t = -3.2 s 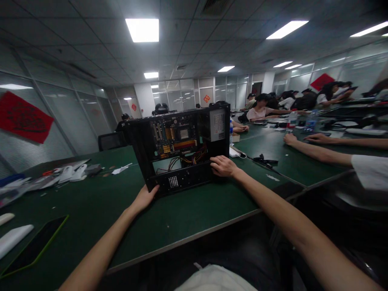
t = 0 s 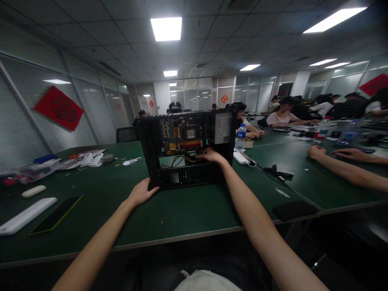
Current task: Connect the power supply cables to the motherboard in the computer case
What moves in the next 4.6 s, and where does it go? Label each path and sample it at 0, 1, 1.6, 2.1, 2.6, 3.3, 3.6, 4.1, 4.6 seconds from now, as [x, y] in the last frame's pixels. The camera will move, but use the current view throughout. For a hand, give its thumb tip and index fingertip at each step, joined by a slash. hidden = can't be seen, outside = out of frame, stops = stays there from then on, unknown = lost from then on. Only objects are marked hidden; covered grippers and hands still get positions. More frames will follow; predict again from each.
multicolored power cable bundle: [199, 155] [210, 175] [217, 175] [217, 176] [215, 177] [223, 175] [213, 176] [215, 177] [217, 177]
left hand: [159, 187]/[155, 180] [158, 187]/[155, 181] [158, 188]/[155, 182] [155, 185]/[154, 185] [155, 186]/[154, 184] [155, 186]/[154, 184] [155, 186]/[155, 184] [155, 186]/[155, 184] [153, 183]/[149, 190]
right hand: [197, 157]/[202, 160] [213, 186]/[214, 188] [214, 185]/[217, 193] [215, 187]/[215, 192] [215, 189]/[216, 193] [219, 184]/[217, 185] [215, 189]/[212, 185] [215, 188]/[216, 192] [222, 184]/[224, 189]

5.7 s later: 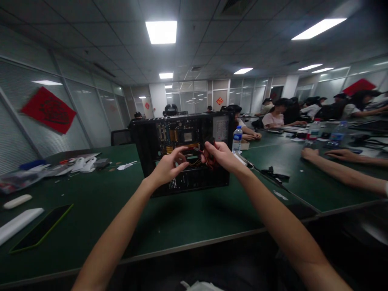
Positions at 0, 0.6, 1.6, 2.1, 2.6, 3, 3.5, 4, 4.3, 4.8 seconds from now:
multicolored power cable bundle: [207, 158] [190, 155] [190, 161] stops
left hand: [188, 164]/[188, 149] [183, 149]/[185, 140] [184, 157]/[187, 155] stops
right hand: [206, 143]/[207, 158] [186, 136]/[187, 152] [190, 151]/[194, 157] [190, 153]/[193, 159] stops

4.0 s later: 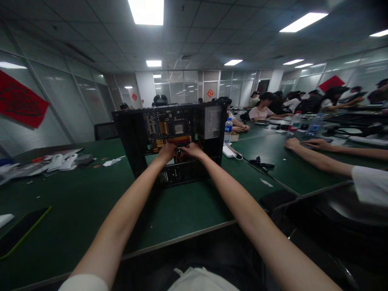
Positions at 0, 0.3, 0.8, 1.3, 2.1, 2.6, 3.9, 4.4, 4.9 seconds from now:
right hand: [181, 148]/[185, 154] [181, 148]/[185, 154] [180, 149]/[185, 154] [180, 148]/[182, 150] stops

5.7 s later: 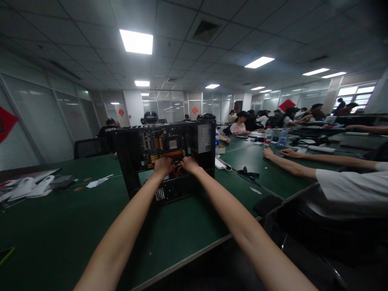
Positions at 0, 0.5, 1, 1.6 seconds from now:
left hand: [172, 163]/[171, 165] [172, 161]/[170, 163] [167, 186]/[155, 188] [164, 186]/[154, 187]
right hand: [180, 162]/[182, 163] [183, 177]/[193, 175] [187, 179]/[197, 177] [190, 178]/[200, 175]

